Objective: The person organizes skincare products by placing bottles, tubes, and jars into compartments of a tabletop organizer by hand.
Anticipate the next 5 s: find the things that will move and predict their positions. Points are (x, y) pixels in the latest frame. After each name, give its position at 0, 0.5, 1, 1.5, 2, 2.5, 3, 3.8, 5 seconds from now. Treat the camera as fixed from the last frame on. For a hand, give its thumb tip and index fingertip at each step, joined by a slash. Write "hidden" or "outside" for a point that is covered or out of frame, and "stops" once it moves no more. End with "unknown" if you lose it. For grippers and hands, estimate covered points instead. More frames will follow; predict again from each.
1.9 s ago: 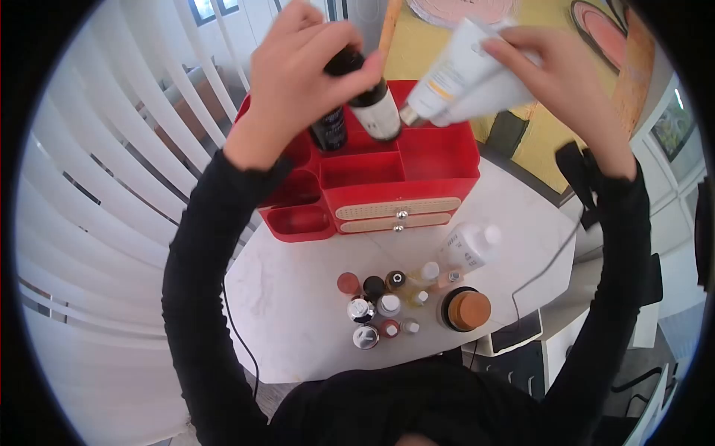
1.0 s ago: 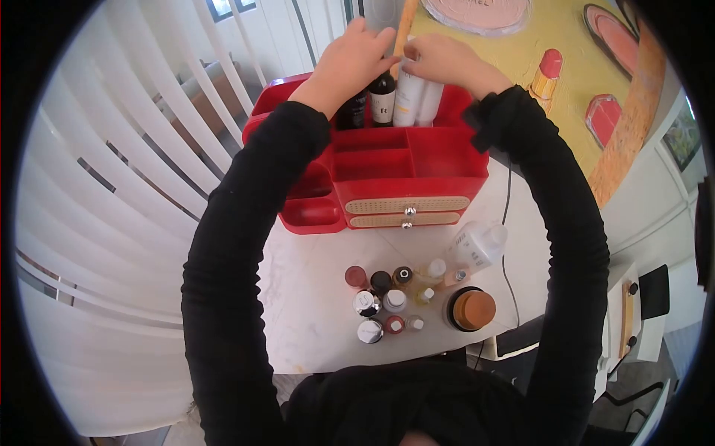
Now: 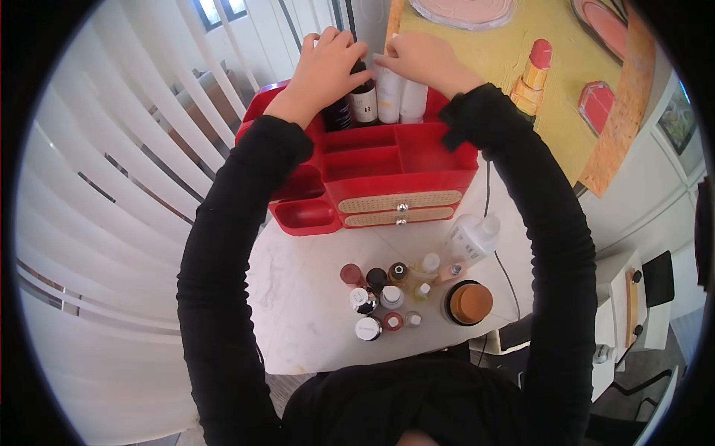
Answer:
navy bottle with gold top: (336, 114) (333, 113) (344, 104) (334, 87) (322, 68) stops
dark spray bottle with white label: (363, 97) (363, 93) (365, 93) (365, 111) (368, 105) (356, 71) stops
small white tube with yellow stripe: (388, 94) (388, 91) (385, 88) (386, 97) (390, 88) (382, 67) stops
large white tube: (413, 99) (414, 99) (410, 95) (408, 85) (416, 85) (422, 77) (419, 94) (417, 96) (412, 52)
large white bottle: (471, 239) (471, 239) (471, 239) (471, 239) (471, 239) (475, 235) (516, 207) (444, 97) (448, 62)
left hand: (367, 71)/(362, 53) (339, 95)/(357, 38) (353, 68)/(369, 26) (382, 82)/(385, 56) (385, 56)/(383, 51) (379, 87)/(385, 67) (433, 62)/(436, 37) (431, 70)/(434, 41) (366, 289)/(382, 269)
right hand: (380, 59)/(396, 58) (387, 69)/(400, 59) (374, 58)/(394, 59) (408, 53)/(400, 46) (419, 54)/(410, 44) (482, 232)/(481, 199) (530, 211)/(539, 174) (433, 80)/(435, 47) (417, 274)/(401, 275)

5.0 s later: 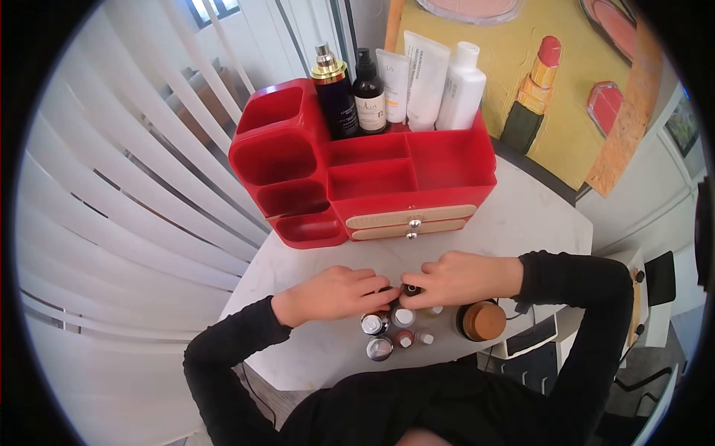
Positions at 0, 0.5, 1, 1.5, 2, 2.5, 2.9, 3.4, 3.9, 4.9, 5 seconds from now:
coral pink bottle: hidden hidden hidden (343, 136) (342, 134) (337, 137) (338, 135) (337, 129) (340, 128) (330, 115) (330, 115)
small dark bottle with black cap: (385, 295) (381, 293) (377, 290) (350, 108) (355, 112) (359, 115) (356, 119) stops
small amber bottle with black cap: (411, 290) (412, 287) (461, 199) (397, 113) (386, 121) (384, 121) (383, 123) (388, 123) (387, 133) stops
frosted clear bottle: hidden hidden (423, 191) (420, 117) (411, 121) (408, 120) (405, 125) (408, 123) (409, 114) stops
pink square perfume bottle: (462, 288) (462, 288) (462, 288) (462, 288) (462, 288) (462, 288) (462, 288) (462, 288) (462, 288) (462, 276) (470, 257)
left hand: (377, 309)/(394, 290) (386, 303)/(393, 282) (377, 302)/(380, 280) (355, 119)/(344, 83) (351, 126)/(350, 92) (366, 121)/(360, 86) (340, 121)/(367, 79) (339, 124)/(338, 96) (336, 116)/(337, 103) (388, 232)/(407, 192) (403, 184)/(421, 143)
right hand: (430, 293)/(413, 295) (431, 293)/(410, 293) (476, 214)/(441, 191) (423, 101)/(400, 81) (404, 111)/(386, 94) (396, 108)/(378, 87) (389, 113)/(370, 87) (394, 113)/(376, 87) (411, 97)/(399, 75) (466, 284)/(457, 272) (474, 271)/(465, 256)

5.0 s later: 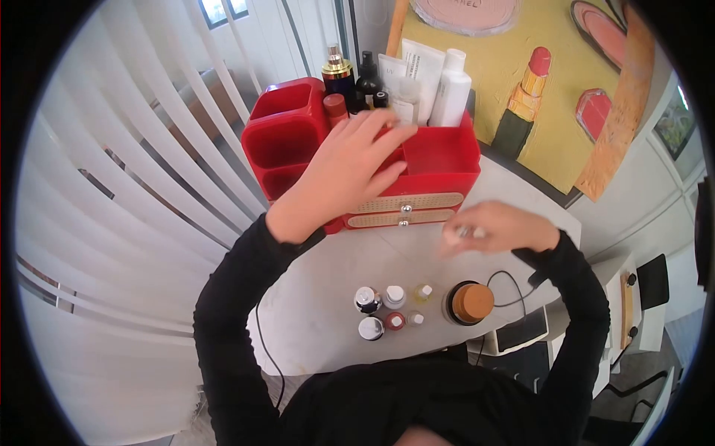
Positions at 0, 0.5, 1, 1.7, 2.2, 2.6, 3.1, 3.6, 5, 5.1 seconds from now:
pink square perfume bottle: (458, 239) (436, 89) (423, 96) (427, 100) (430, 101) (433, 88) (433, 90) (427, 108) (427, 115) (427, 115)
left hand: (396, 164)/(412, 128) (402, 102)/(410, 91) (393, 100)/(401, 94) (394, 91)/(403, 89) (406, 93)/(407, 77) (421, 114)/(397, 87) (407, 108)/(392, 81) (404, 110)/(390, 83) (385, 294)/(396, 279) (391, 291)/(389, 275)
right hand: (461, 250)/(453, 237) (453, 93)/(440, 69) (425, 89)/(414, 77) (431, 95)/(421, 80) (434, 98)/(423, 80) (436, 85)/(428, 66) (439, 86)/(432, 69) (425, 106)/(419, 87) (436, 299)/(432, 286) (436, 299)/(432, 286)

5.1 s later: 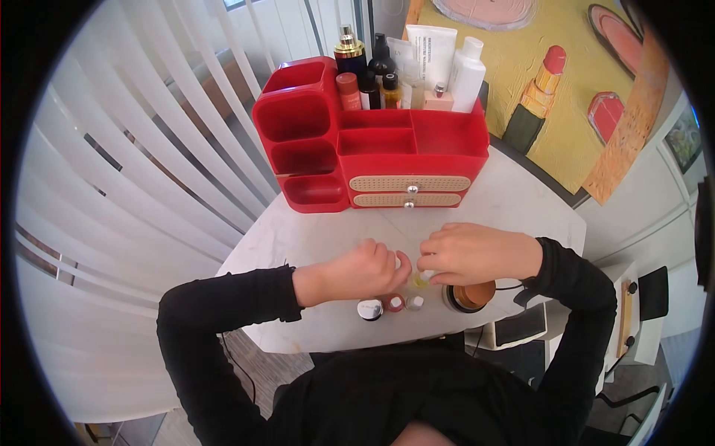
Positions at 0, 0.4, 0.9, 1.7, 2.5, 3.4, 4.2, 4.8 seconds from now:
red bottle with silver cap: hidden (366, 273) (354, 241) (358, 108) (357, 118) hidden (365, 98) (365, 98)
small white bottle with silver collar: (398, 264) (385, 252) (370, 214) (388, 103) (388, 113) (397, 115) (395, 108) (395, 108)
small yellow bottle with white cap: (422, 278) (420, 281) hidden hidden hidden hidden (471, 206) (452, 147)
red nail polish bottle: (394, 303) (394, 303) (394, 301) (393, 301) (394, 299) (395, 290) (424, 190) (403, 139)
clear nail polish bottle: (416, 302) (416, 302) hidden hidden hidden hidden hidden (428, 138)
blue jar with silver lid: (370, 309) (370, 309) (370, 309) (370, 309) (370, 309) (370, 309) (374, 307) (362, 228)
left hand: (392, 271)/(391, 253) (386, 255)/(371, 237) (371, 218)/(348, 202) (384, 92)/(368, 72) (385, 82)/(371, 82) (400, 98)/(390, 85) (366, 329)/(397, 303) (363, 244)/(362, 212)
right hand: (436, 281)/(434, 267) (432, 287)/(432, 275) (427, 302)/(400, 306) (421, 291)/(400, 302) (422, 299)/(397, 299) (415, 279)/(398, 286) (469, 191)/(440, 182) (419, 131)/(407, 127)

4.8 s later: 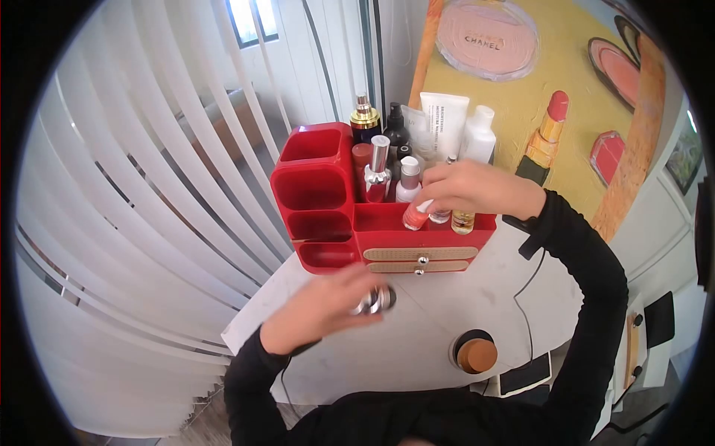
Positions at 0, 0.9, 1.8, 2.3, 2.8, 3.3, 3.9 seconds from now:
small yellow bottle with white cap: (463, 220) (459, 217) (472, 223) (456, 194) (434, 195) stops
blue jar with silver lid: (377, 300) (380, 211) (374, 212) stops
left hand: (378, 318)/(378, 289) (392, 222)/(370, 207) (393, 223)/(367, 188) (383, 227)/(362, 188) (384, 239)/(364, 201) (447, 333)/(463, 295) (455, 366)/(475, 326)
right hand: (433, 210)/(422, 205) (436, 212)/(419, 210) (448, 209)/(418, 192) (437, 178)/(428, 167) (435, 181)/(431, 162) (487, 377)/(473, 343) (474, 377)/(485, 320)

